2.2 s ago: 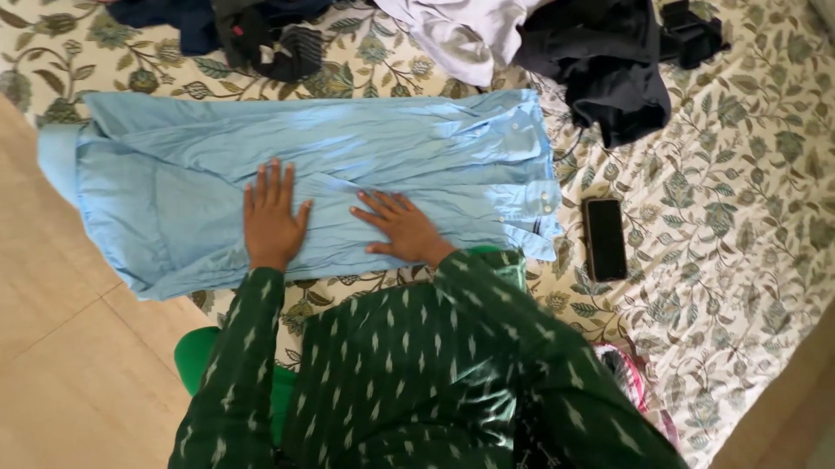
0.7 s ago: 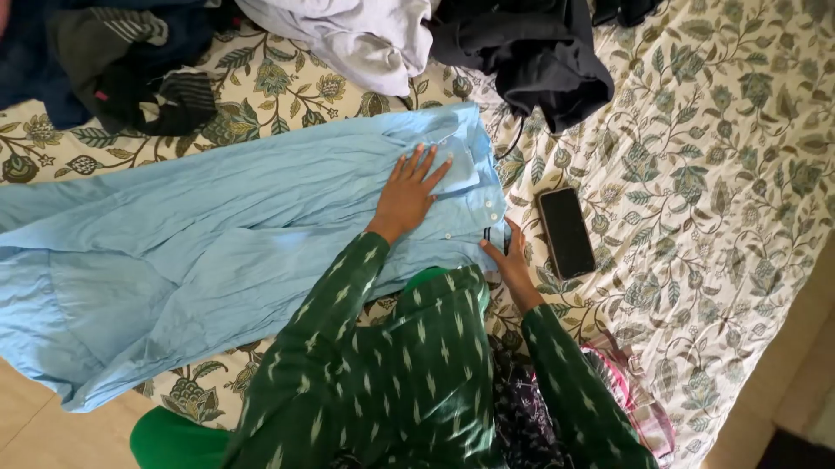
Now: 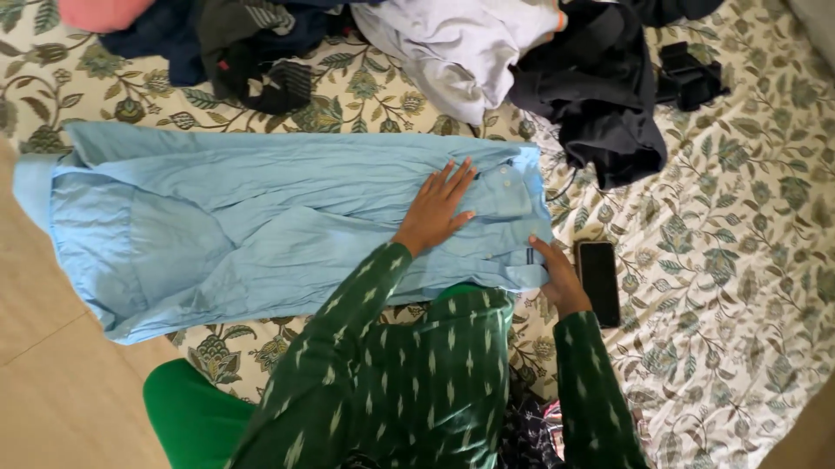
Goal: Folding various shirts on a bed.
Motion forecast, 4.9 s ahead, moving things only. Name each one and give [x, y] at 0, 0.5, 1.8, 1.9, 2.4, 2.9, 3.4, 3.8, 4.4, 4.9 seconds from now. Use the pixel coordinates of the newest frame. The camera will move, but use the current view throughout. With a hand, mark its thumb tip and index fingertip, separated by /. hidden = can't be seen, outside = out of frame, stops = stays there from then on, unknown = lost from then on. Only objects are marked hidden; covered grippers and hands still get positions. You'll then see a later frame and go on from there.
light blue button-up shirt: [294, 228] [266, 221] [293, 205] [294, 200] [247, 207] [237, 216] [243, 214] [251, 212] stops
left hand: [473, 219]/[477, 176] [356, 135]/[381, 117] [427, 255]/[435, 227] [401, 218]/[415, 194] [264, 155]/[307, 146] [288, 169]/[282, 155] [297, 184]/[281, 173] [321, 226]/[299, 220] [318, 217]/[317, 182] [314, 215]/[328, 179]
right hand: [534, 239]/[530, 235] [432, 231]/[433, 209] [515, 223]/[507, 216] [513, 215]/[515, 208] [345, 245]/[323, 195] [329, 239]/[323, 208] [368, 193]/[375, 161] stops

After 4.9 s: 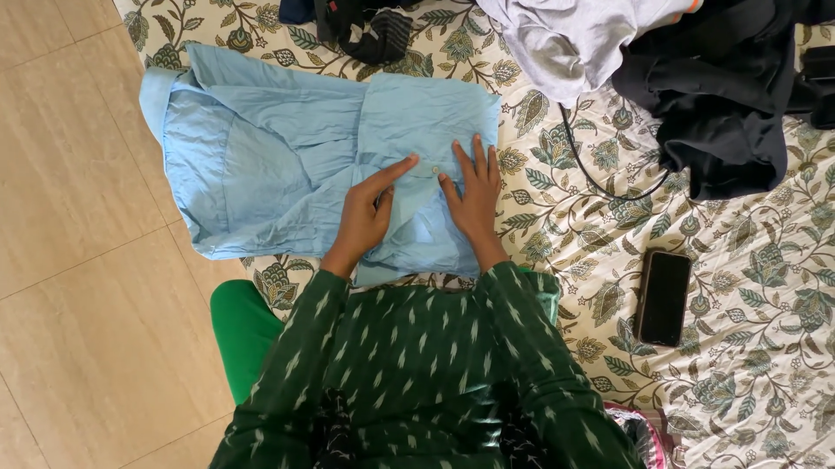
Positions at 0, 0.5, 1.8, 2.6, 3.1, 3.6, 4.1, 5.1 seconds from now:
light blue button-up shirt: [326, 167] [337, 164] [317, 150] [323, 164] [310, 159] [337, 160] [343, 156] [343, 156]
left hand: [388, 190]/[413, 158] [350, 192]/[340, 181] [359, 207]/[345, 186] [396, 94]/[376, 94] [382, 98]/[366, 80] [463, 151]/[461, 106] [454, 140]/[448, 95] [445, 137]/[435, 94]
right hand: [441, 176]/[454, 145] [443, 180]/[457, 148] [390, 236]/[375, 191] [464, 198]/[470, 178] [458, 167]/[475, 137] [492, 102]/[503, 74] [546, 108]/[550, 94] [424, 188]/[459, 156]

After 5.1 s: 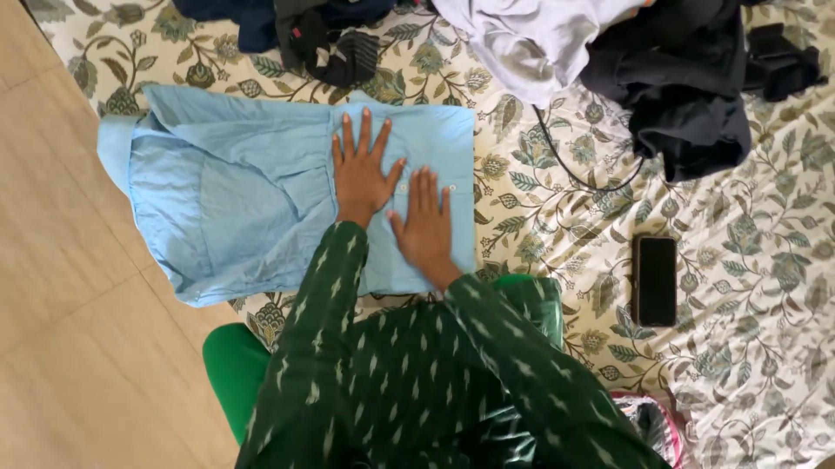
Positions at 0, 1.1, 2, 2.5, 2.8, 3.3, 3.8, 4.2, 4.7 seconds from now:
light blue button-up shirt: [298, 198] [401, 221] [427, 219] [467, 223] [451, 213] [447, 202] [441, 201] [452, 204] [449, 194]
left hand: [402, 161]/[386, 121] [483, 208]/[455, 177] [366, 177]/[359, 177] [383, 154]/[337, 155] [356, 121]/[349, 129] [354, 90]/[338, 91] [327, 100]/[307, 114] [359, 322]/[367, 276] [341, 257]/[339, 241]
right hand: [390, 214]/[419, 177] [534, 242]/[547, 207] [510, 225]/[522, 175] [614, 270]/[624, 242] [618, 247]/[614, 233] [583, 218]/[586, 209] [577, 215]/[587, 207] [428, 286]/[413, 247] [410, 246]/[411, 229]

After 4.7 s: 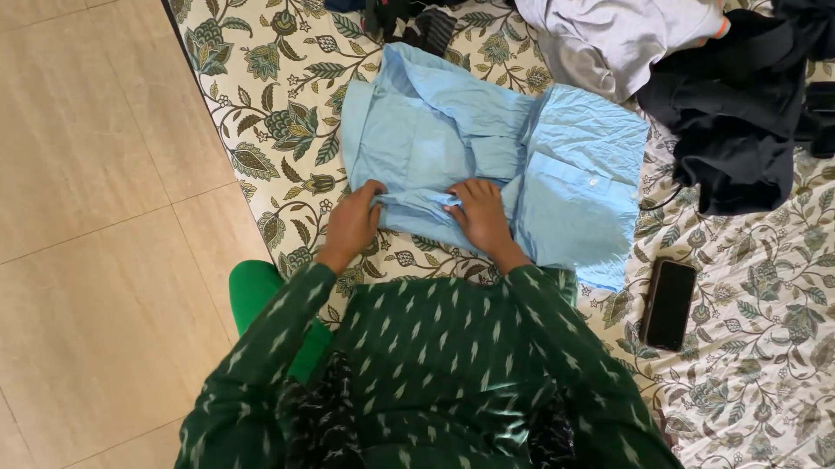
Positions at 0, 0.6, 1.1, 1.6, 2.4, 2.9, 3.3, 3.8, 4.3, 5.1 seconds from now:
light blue button-up shirt: [493, 167] [495, 174] [494, 166] [473, 168] [423, 157] [415, 155] [414, 150] [422, 149] [426, 151] [411, 156]
left hand: [379, 206]/[380, 190] [418, 259]/[419, 220] [527, 224]/[530, 182] [487, 132]/[508, 128] [365, 192]/[356, 166] [306, 177]/[331, 167] [368, 217]/[342, 203] [365, 215]/[366, 209] [470, 110]/[473, 85] [468, 96]/[458, 74]
right hand: [445, 210]/[449, 194] [452, 204]/[449, 181] [624, 227]/[638, 223] [541, 192]/[583, 114] [407, 148]/[407, 122] [456, 194]/[475, 156] [428, 248]/[396, 218] [415, 262]/[391, 231] [478, 196]/[491, 175] [475, 175]/[495, 155]

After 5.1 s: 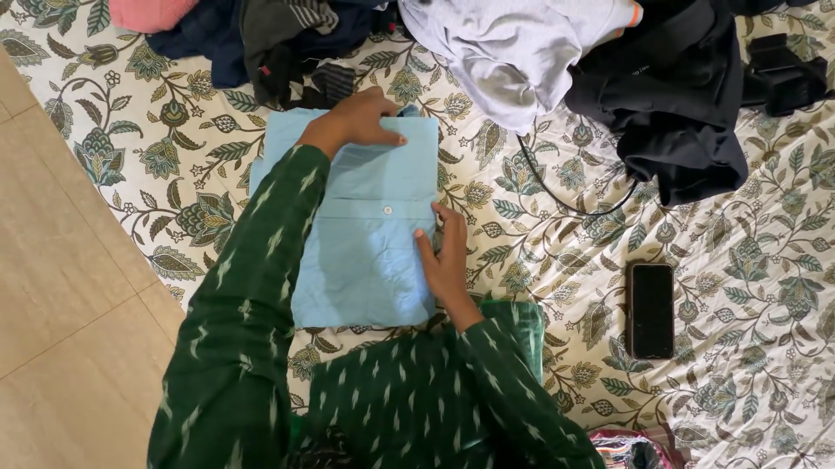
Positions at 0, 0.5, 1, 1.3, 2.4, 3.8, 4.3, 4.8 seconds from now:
light blue button-up shirt: [352, 219] [354, 220] [351, 218] [349, 221] [388, 193] [394, 225] [388, 226] [384, 221]
left hand: [401, 145]/[388, 123] [399, 138]/[393, 116] [424, 124]/[415, 122] [424, 142]/[398, 120] [319, 260]/[345, 249] [296, 232]/[291, 219] [273, 216]/[275, 210] [279, 211]/[269, 212]
right hand: [418, 231]/[436, 205] [420, 226]/[438, 202] [418, 226]/[437, 201] [415, 229]/[427, 212] [459, 246]/[407, 235] [460, 125]/[439, 135] [457, 128]/[448, 133] [448, 128]/[457, 141]

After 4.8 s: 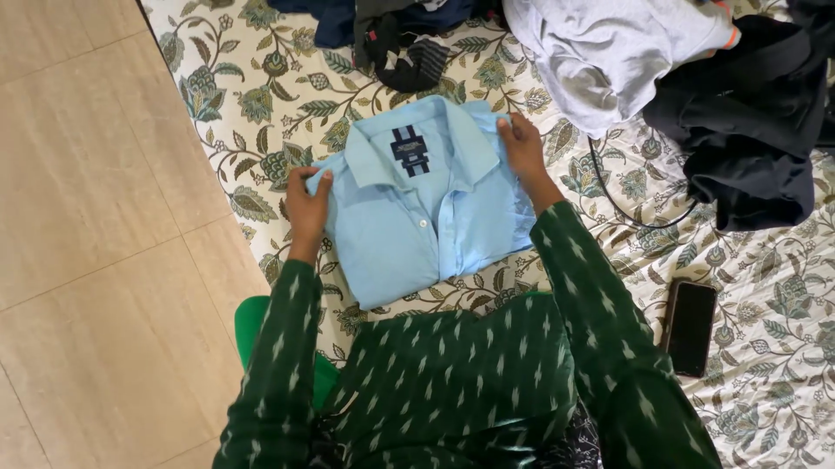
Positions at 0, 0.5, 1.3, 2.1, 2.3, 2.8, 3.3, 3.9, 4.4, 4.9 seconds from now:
light blue button-up shirt: [424, 199] [424, 198] [413, 190] [408, 199] [408, 199] [427, 212] [425, 226] [703, 396] outside outside
left hand: [328, 174]/[317, 174] [375, 152]/[350, 136] [423, 185]/[398, 166] [395, 197]/[378, 180] [409, 242]/[384, 212] [345, 256]/[319, 243] [362, 244]/[363, 243] [588, 363]/[592, 317] outside outside
right hand: [499, 119]/[503, 133] [514, 158]/[526, 145] [430, 134]/[420, 116] [444, 176]/[447, 146] [428, 219]/[432, 189] [511, 198]/[526, 180] [496, 236]/[505, 215] outside outside outside

